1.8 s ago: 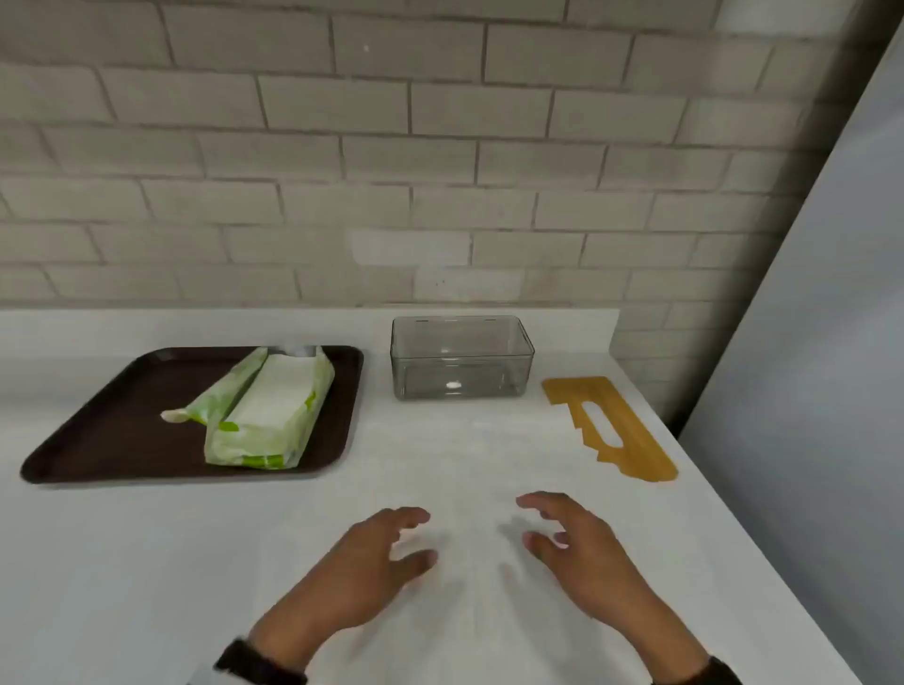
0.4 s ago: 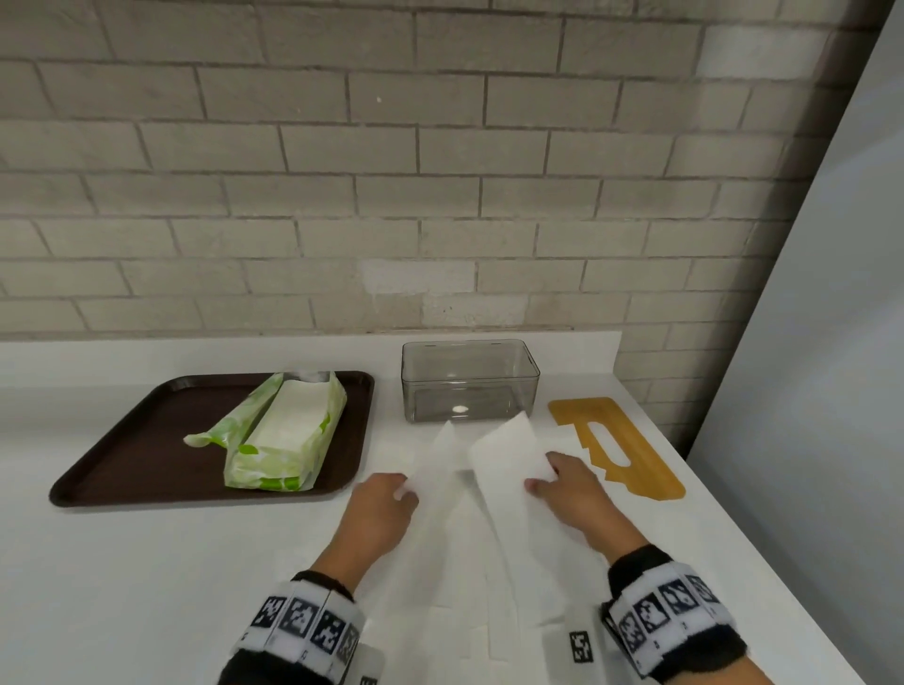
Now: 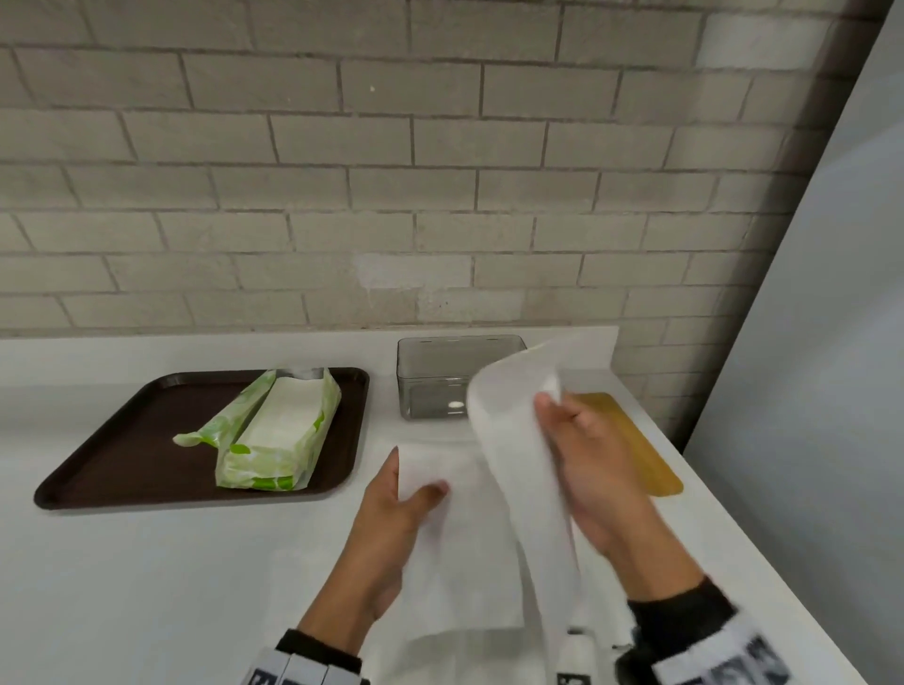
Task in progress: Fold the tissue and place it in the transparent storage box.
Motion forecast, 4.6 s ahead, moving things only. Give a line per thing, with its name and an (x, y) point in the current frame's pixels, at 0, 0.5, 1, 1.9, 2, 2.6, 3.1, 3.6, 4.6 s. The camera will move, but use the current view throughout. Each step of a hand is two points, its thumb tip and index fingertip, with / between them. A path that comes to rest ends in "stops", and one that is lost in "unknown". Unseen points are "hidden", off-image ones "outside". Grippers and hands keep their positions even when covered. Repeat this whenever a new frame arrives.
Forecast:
white tissue stack: (459, 537) (424, 540) (311, 590) (365, 549) (391, 532) (366, 579) (354, 596) (431, 524) (463, 475)
white tissue sheet: hidden hidden (437, 541) (469, 410) (484, 468) hidden hidden hidden hidden
white tissue sheet: hidden hidden hidden hidden hidden (470, 526) (450, 488) (530, 407) hidden
left hand: (447, 482)/(445, 445) (404, 496)/(417, 484) (294, 567)/(308, 543) (334, 497)/(350, 487) (358, 484)/(379, 480) (338, 542)/(353, 534) (323, 556)/(337, 536) (404, 479)/(412, 471) (439, 428)/(426, 412)
right hand: (529, 396)/(508, 410) (446, 450)/(462, 442) (441, 486)/(470, 498) (501, 339)/(474, 338) (476, 366)/(462, 391) (476, 461)/(470, 468) (457, 427)/(460, 442) (561, 348)/(526, 338) (496, 517)/(493, 490)

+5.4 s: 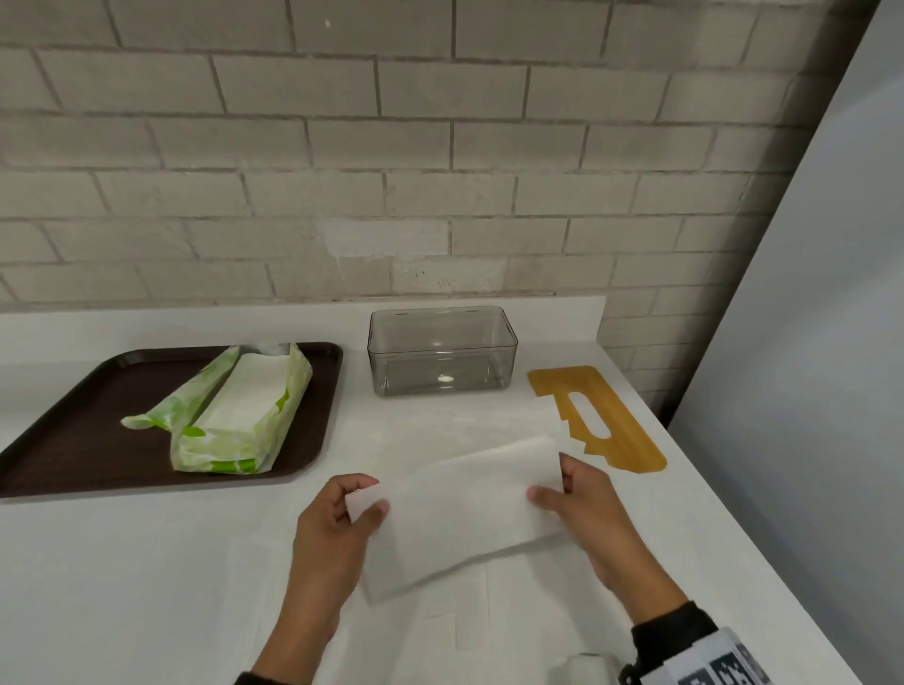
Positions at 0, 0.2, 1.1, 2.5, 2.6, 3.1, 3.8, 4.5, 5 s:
white tissue stack: (460, 514) (461, 511) (480, 453) (326, 536) (325, 538) (425, 505) (394, 533) (400, 523) (455, 507)
white tissue sheet: hidden hidden hidden (440, 487) (436, 456) (442, 500) hidden hidden hidden
white tissue sheet: hidden hidden hidden hidden hidden hidden (525, 543) (514, 423) (463, 507)
left hand: (384, 504)/(379, 487) (433, 539)/(431, 512) (465, 458)/(453, 422) (298, 490)/(318, 486) (294, 491)/(314, 485) (374, 446)/(406, 447) (379, 499)/(389, 473) (378, 476)/(392, 459) (433, 460)/(434, 428)
right hand: (525, 486)/(521, 457) (505, 451)/(508, 434) (488, 445)/(502, 407) (455, 437)/(460, 425) (457, 398)/(461, 391) (443, 372)/(442, 368) (528, 479)/(555, 489) (558, 340)/(532, 353) (474, 398)/(490, 374)

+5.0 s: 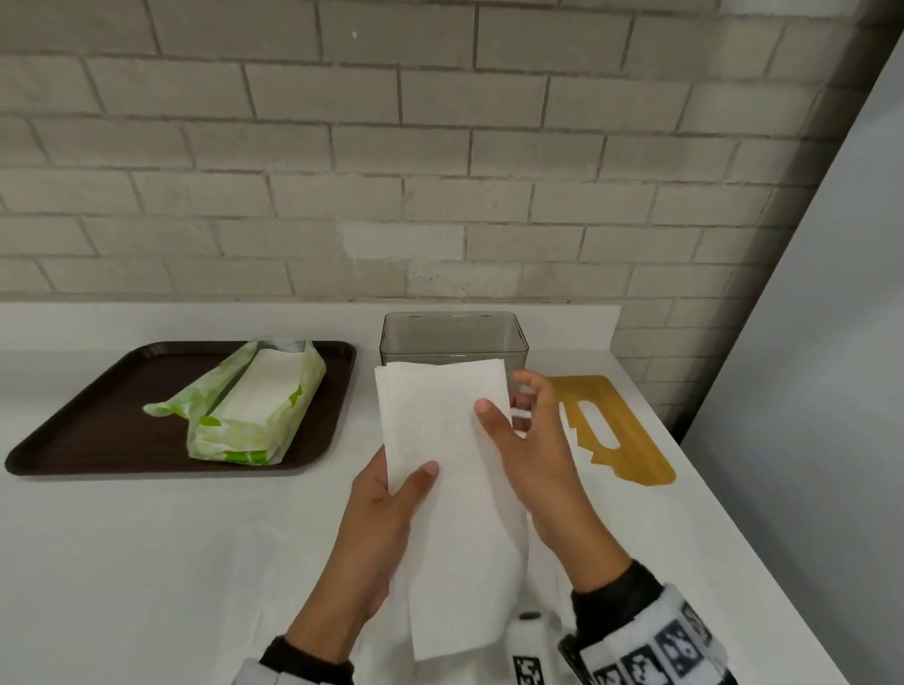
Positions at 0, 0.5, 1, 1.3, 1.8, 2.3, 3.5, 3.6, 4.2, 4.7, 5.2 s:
white tissue stack: (455, 506) (479, 471) (472, 460) (464, 502) (457, 509) (445, 456) (429, 482) (429, 514) (461, 494) (454, 498) (434, 523)
left hand: (435, 458)/(438, 427) (472, 443)/(459, 420) (385, 465)/(381, 446) (381, 503)/(391, 476) (374, 496)/(380, 476) (435, 444)/(429, 419) (419, 447)/(409, 424) (401, 442)/(390, 423) (384, 491)/(397, 461) (373, 499)/(378, 489) (441, 480)/(440, 475)
right hand: (478, 399)/(496, 377) (477, 439)/(494, 402) (535, 450)/(548, 438) (527, 486)/(537, 450) (523, 499)/(525, 476) (458, 409)/(471, 369) (445, 521)/(445, 475) (460, 554)/(450, 518) (520, 502)/(527, 463) (528, 484)/(529, 467) (468, 415)/(463, 414)

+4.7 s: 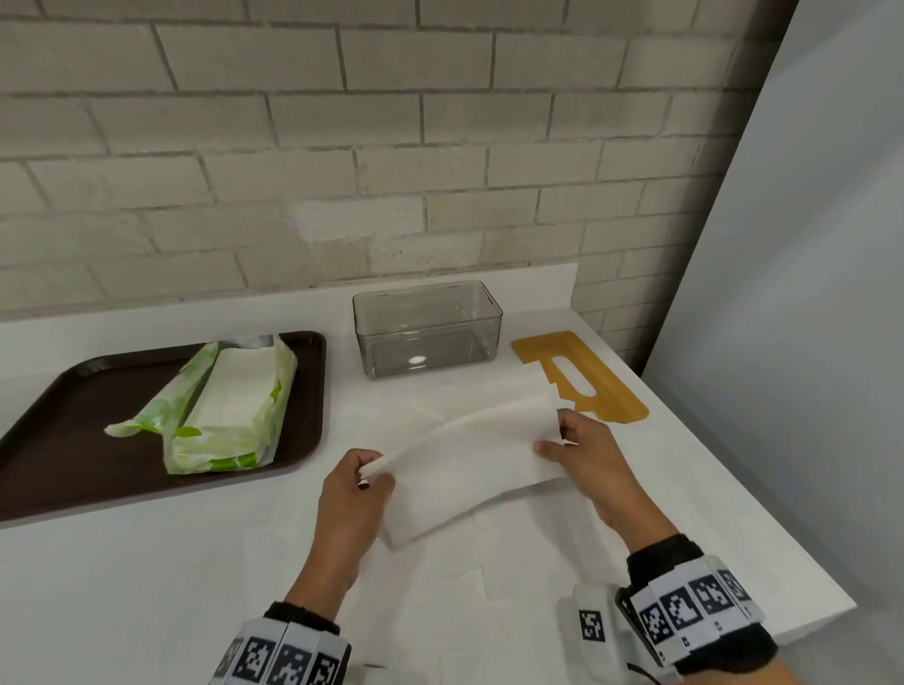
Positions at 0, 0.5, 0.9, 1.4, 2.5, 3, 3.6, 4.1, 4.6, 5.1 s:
white tissue stack: (466, 463) (460, 489) (420, 499) (414, 485) (472, 446) (496, 407) (461, 414) (478, 451) (486, 455) (510, 426)
white tissue sheet: hidden hidden (505, 431) (484, 392) hidden hidden hidden hidden hidden hidden
left hand: (386, 479)/(391, 468) (459, 448)/(455, 444) (413, 458)/(408, 455) (396, 445)/(399, 432) (455, 411)/(465, 400) (484, 401)/(466, 376) (412, 410)/(391, 385) (410, 464)/(413, 440) (420, 465)/(419, 446) (493, 408)/(484, 389)
right hand: (532, 439)/(531, 423) (474, 382)/(471, 381) (500, 429)/(526, 405) (506, 375)/(498, 377) (492, 437)/(509, 408) (505, 402)/(520, 374) (523, 436)/(522, 422) (527, 429)/(526, 403) (538, 446)/(529, 416) (515, 367)/(527, 346)

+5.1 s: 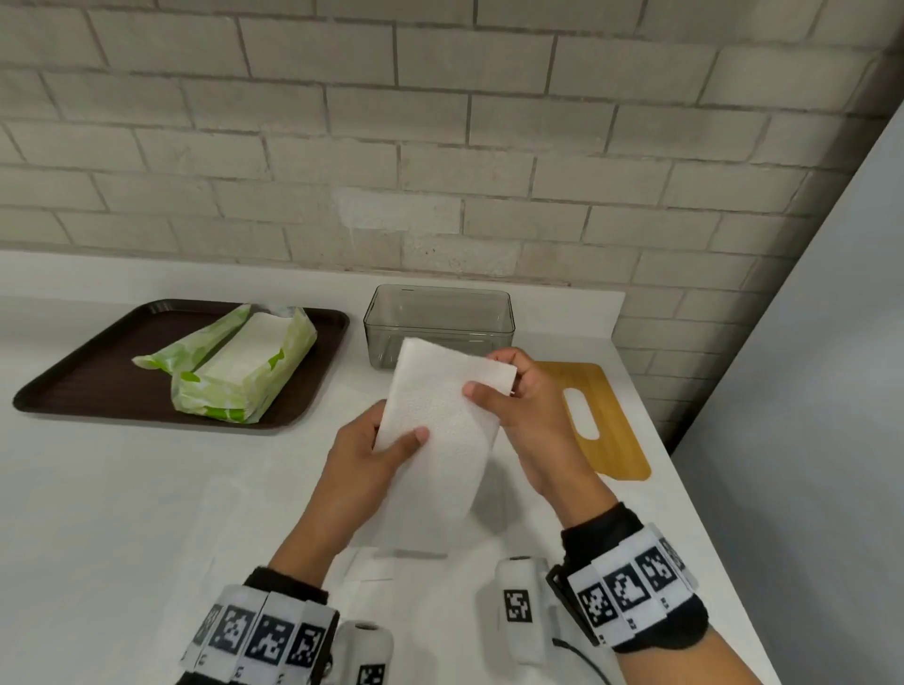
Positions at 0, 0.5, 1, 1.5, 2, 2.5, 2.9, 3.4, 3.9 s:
white tissue stack: (438, 445) (429, 422) (430, 408) (435, 428) (419, 418) (415, 418) (414, 449) (410, 389) (531, 371)
left hand: (427, 422)/(425, 400) (407, 415)/(404, 388) (404, 424)/(404, 372) (409, 441)/(416, 399) (414, 424)/(406, 395) (343, 418)/(346, 400) (341, 449)/(351, 424) (357, 431)/(358, 414) (416, 438)/(396, 470)
right hand: (461, 386)/(477, 366) (441, 414)/(452, 377) (446, 401)/(459, 364) (449, 431)/(454, 393) (436, 467)/(437, 430) (491, 411)/(491, 398) (485, 453)/(483, 430) (442, 394)/(457, 373) (533, 381)/(538, 359)

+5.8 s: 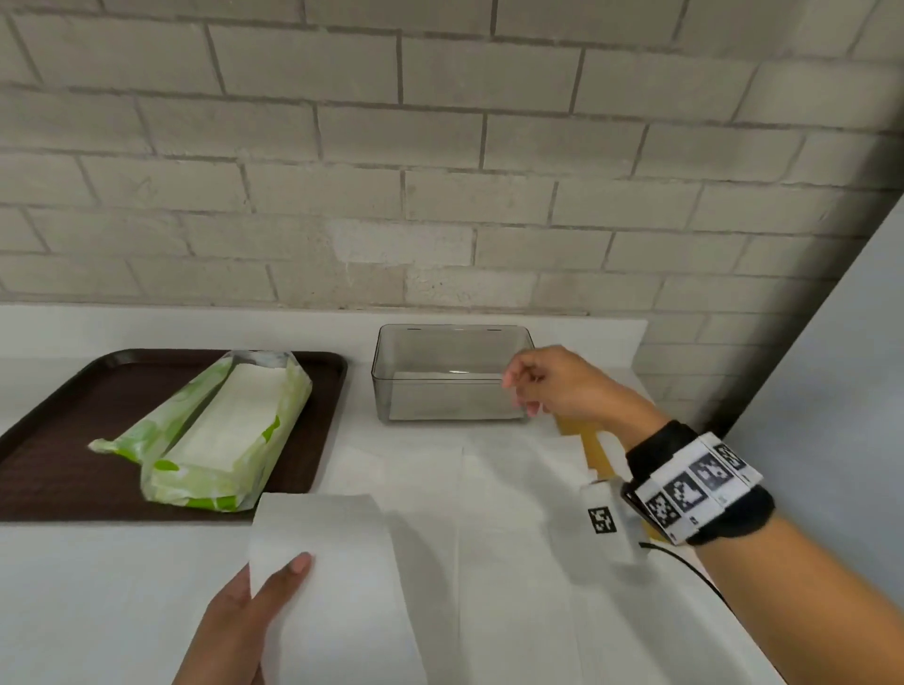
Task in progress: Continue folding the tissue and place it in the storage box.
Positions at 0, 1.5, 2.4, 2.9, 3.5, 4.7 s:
white tissue stack: (336, 600) outside (320, 637) (395, 627) (290, 597) (358, 613)
white tissue sheet: hidden (494, 562) (463, 430) (421, 603) hidden hidden
left hand: (310, 549)/(312, 549) (292, 679)/(296, 619) (276, 585)/(315, 565) (375, 570)/(390, 543) (270, 572)/(292, 540) (338, 580)/(351, 527)
right hand: (518, 390)/(503, 391) (490, 492)/(484, 489) (508, 382)/(483, 391) (419, 490)/(424, 490) (435, 493)/(450, 492) (573, 510)/(574, 506)

